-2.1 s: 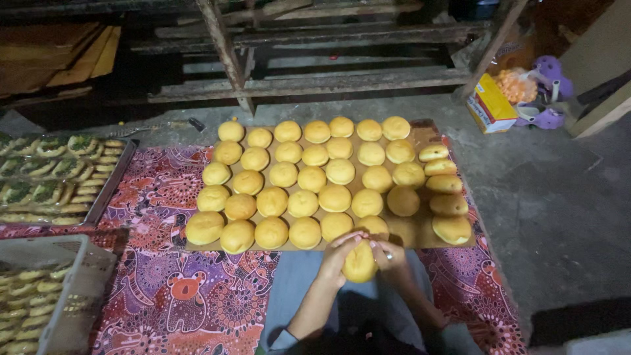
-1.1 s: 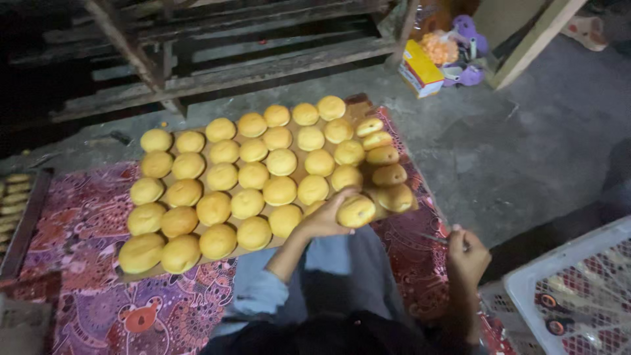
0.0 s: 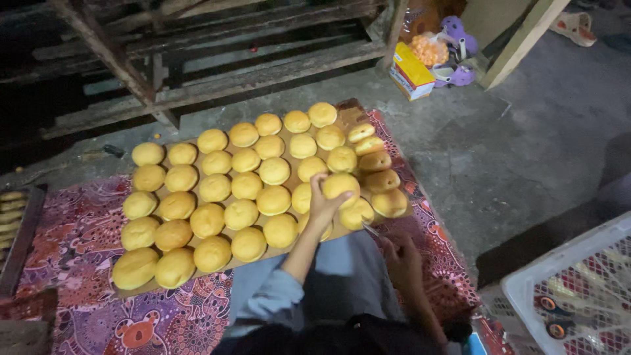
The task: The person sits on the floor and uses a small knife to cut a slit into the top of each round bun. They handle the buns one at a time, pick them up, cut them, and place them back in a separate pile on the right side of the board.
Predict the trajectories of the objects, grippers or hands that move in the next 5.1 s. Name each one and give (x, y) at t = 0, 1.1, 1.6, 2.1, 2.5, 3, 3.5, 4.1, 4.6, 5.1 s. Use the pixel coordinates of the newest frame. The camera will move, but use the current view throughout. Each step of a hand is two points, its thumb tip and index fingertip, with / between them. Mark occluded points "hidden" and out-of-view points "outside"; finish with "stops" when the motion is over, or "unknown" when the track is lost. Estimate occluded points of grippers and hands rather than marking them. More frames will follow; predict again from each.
small knife: (375, 233) (346, 242) (349, 244) (347, 245) (342, 242) (324, 243) (337, 232) (445, 245) (401, 230) (352, 213)
round golden bun: (340, 187) (315, 247) (323, 256) (323, 257) (318, 256) (299, 260) (317, 241) (359, 187) stops
round golden bun: (341, 160) (341, 160) (341, 160) (341, 160) (341, 160) (341, 160) (341, 160) (341, 160) (349, 154) (317, 200)
left hand: (349, 192)/(329, 175) (320, 235)/(322, 219) (321, 238)/(324, 230) (321, 234)/(325, 228) (312, 230)/(319, 227) (294, 235)/(299, 231) (335, 256)/(320, 222) (356, 198)/(361, 177) (351, 161)/(334, 147) (308, 194)/(310, 185)
right hand: (387, 241)/(388, 237) (343, 228)/(347, 237) (335, 233)/(338, 239) (329, 237)/(331, 239) (324, 237)/(324, 238) (307, 237)/(312, 244) (328, 222)/(330, 223) (465, 234)/(462, 243) (432, 229)/(429, 234) (354, 219)/(360, 214)

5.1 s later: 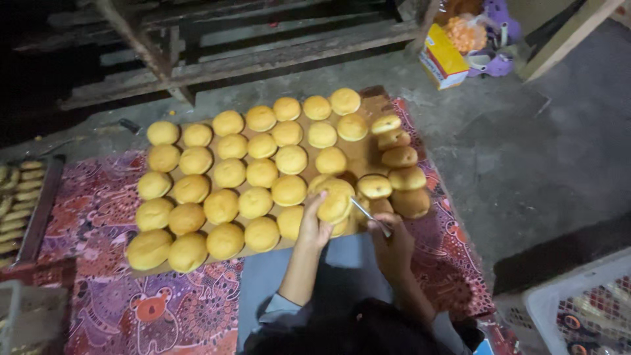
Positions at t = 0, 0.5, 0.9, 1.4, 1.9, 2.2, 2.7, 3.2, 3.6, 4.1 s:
small knife: (369, 215) (340, 236) (354, 241) (358, 236) (364, 232) (364, 225) (373, 232) (403, 233) (402, 224) (392, 216)
round golden bun: (333, 200) (317, 226) (323, 244) (323, 243) (336, 241) (337, 234) (316, 233) (366, 205) (385, 208) (377, 205)
left hand: (323, 192)/(326, 183) (325, 221)/(323, 202) (325, 225)/(331, 214) (327, 224)/(331, 215) (329, 220)/(334, 214) (338, 224)/(334, 211) (329, 256)/(321, 209) (369, 228)/(381, 188) (390, 236)/(400, 192) (383, 231)/(386, 184)
right hand: (371, 222)/(378, 218) (346, 231)/(351, 236) (353, 226)/(355, 236) (342, 230)/(342, 237) (351, 220)/(352, 227) (352, 210)/(355, 220) (382, 228)/(385, 222) (415, 239)/(419, 230) (405, 237)/(403, 227) (396, 227)/(400, 224)

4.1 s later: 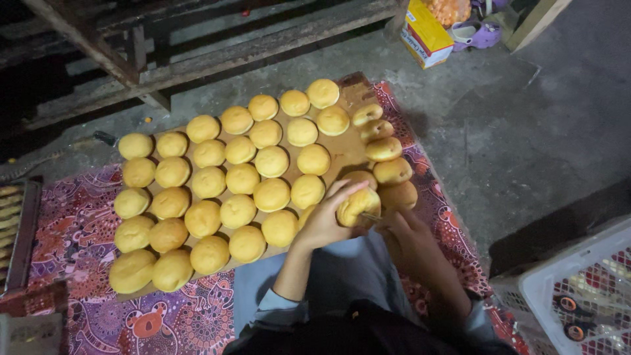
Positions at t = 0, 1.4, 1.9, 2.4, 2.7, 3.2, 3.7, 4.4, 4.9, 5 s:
small knife: (375, 218) hidden hidden hidden (391, 214) (328, 217) (309, 242) (323, 242) (333, 234) (332, 232)
round golden bun: (359, 207) (355, 162) (360, 162) (353, 161) stops
round golden bun: (332, 120) (332, 120) (332, 120) (338, 118) (336, 131) (288, 211) (282, 233) (291, 256) (297, 255) (297, 252)
left hand: (367, 233)/(366, 184) (357, 141)/(359, 131) (365, 169)/(368, 152) (344, 119)/(318, 97) (342, 134)/(320, 124) (269, 206)/(269, 194) (272, 219)/(275, 203) (283, 224)/(294, 215) stops
right hand: (380, 229)/(383, 226) (455, 234)/(460, 228) (436, 229)/(440, 226) (433, 222)/(439, 227) (399, 219)/(402, 215) (336, 220)/(336, 213) (317, 238)/(327, 243) (315, 231)/(318, 238) (313, 230)/(316, 238) (315, 225)/(316, 231)

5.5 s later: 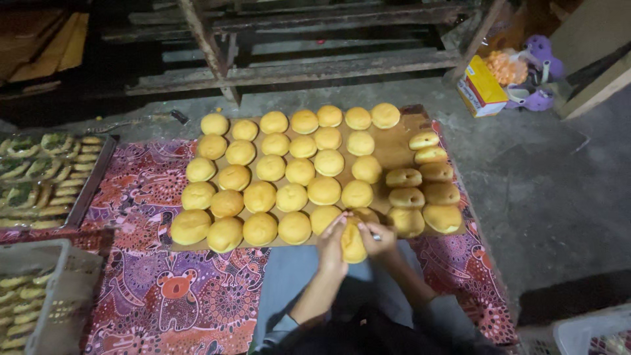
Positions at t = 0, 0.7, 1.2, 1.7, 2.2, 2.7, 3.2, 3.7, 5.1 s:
small knife: (376, 237) (471, 232) (505, 267) (454, 240) (400, 212) (386, 230) (366, 255) (346, 261) (354, 244)
round golden bun: (353, 242) (392, 172) (405, 156) (400, 159) stops
round golden bun: (385, 115) (385, 115) (385, 115) (387, 115) (364, 191) (342, 242) (327, 248) (335, 254) (335, 249)
left hand: (344, 220)/(349, 213) (387, 193)/(397, 161) (398, 169)/(412, 153) (391, 119)/(375, 106) (355, 183)/(349, 173) (343, 231)/(341, 213) (310, 226)/(333, 218) (330, 234)/(344, 225) (323, 235)/(325, 224)
right hand: (362, 227)/(364, 233) (494, 225)/(495, 228) (530, 264)/(519, 273) (494, 247)/(489, 244) (409, 221)/(409, 218) (358, 239)/(364, 244) (374, 264)/(381, 255) (358, 275)/(359, 264) (346, 247)/(350, 239)

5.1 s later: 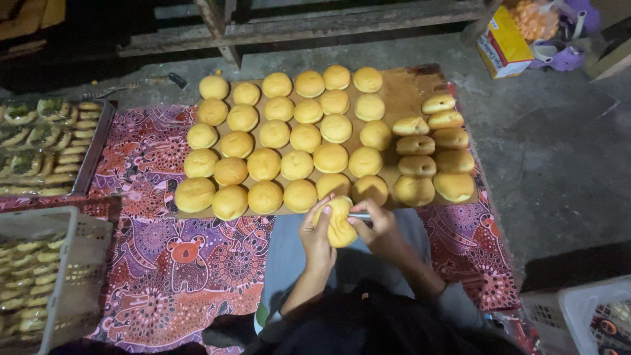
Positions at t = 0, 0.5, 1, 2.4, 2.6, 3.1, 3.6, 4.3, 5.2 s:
small knife: (360, 216) (372, 219) (380, 224) hidden (489, 239) (423, 223) (377, 214) (390, 223) (399, 207)
round golden bun: (340, 221) (352, 223) (356, 227) (404, 111) stops
round golden bun: (370, 190) (370, 190) (370, 190) (370, 190) (370, 190) (374, 196) (346, 204) (359, 232) (375, 210)
left hand: (328, 207)/(330, 196) (338, 211)/(338, 200) (346, 211)/(350, 202) (392, 114)/(410, 104) (376, 112)/(381, 106) (377, 204)/(359, 183) (329, 193)/(338, 182) (368, 218)/(371, 206) (385, 230)/(377, 197)
right hand: (351, 219)/(355, 211) (376, 210)/(376, 213) (375, 212)/(373, 220) (520, 241)/(513, 247) (513, 234)/(505, 239) (439, 223)/(438, 222) (386, 221)/(389, 216) (374, 215)/(377, 219) (394, 200)/(392, 193)

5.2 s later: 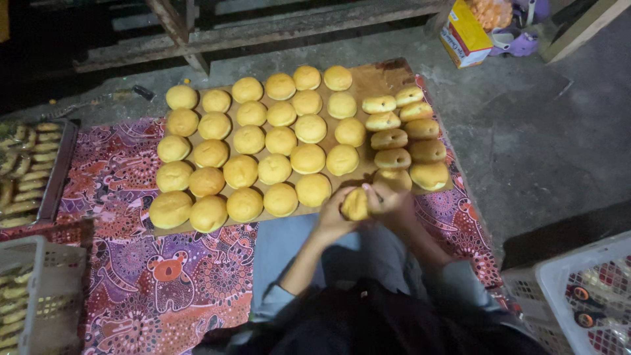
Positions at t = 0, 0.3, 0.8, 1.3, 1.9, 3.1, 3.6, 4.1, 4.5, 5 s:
small knife: (379, 198) (425, 188) (467, 202) (428, 196) (375, 186) (371, 200) (372, 197) (439, 181) (473, 223) (410, 207)
round golden bun: (356, 204) (360, 189) (363, 185) (357, 184) stops
round golden bun: (341, 160) (341, 160) (341, 160) (342, 155) (334, 174) (347, 206) (352, 204) (352, 163) stops
left hand: (367, 222)/(356, 190) (354, 201)/(369, 172) (365, 204)/(364, 178) (348, 157)/(332, 142) (320, 169)/(324, 157) (337, 191)/(341, 184) (345, 192)/(344, 183) (353, 178)/(361, 151) (347, 148)/(349, 139) (355, 134)/(339, 118)
right hand: (373, 192)/(371, 185) (449, 175)/(445, 180) (481, 216)/(482, 212) (522, 232)/(517, 239) (385, 194)/(385, 188) (362, 186)/(364, 191) (363, 184)/(363, 185) (462, 172)/(458, 176) (486, 208)/(480, 216) (414, 215)/(420, 211)

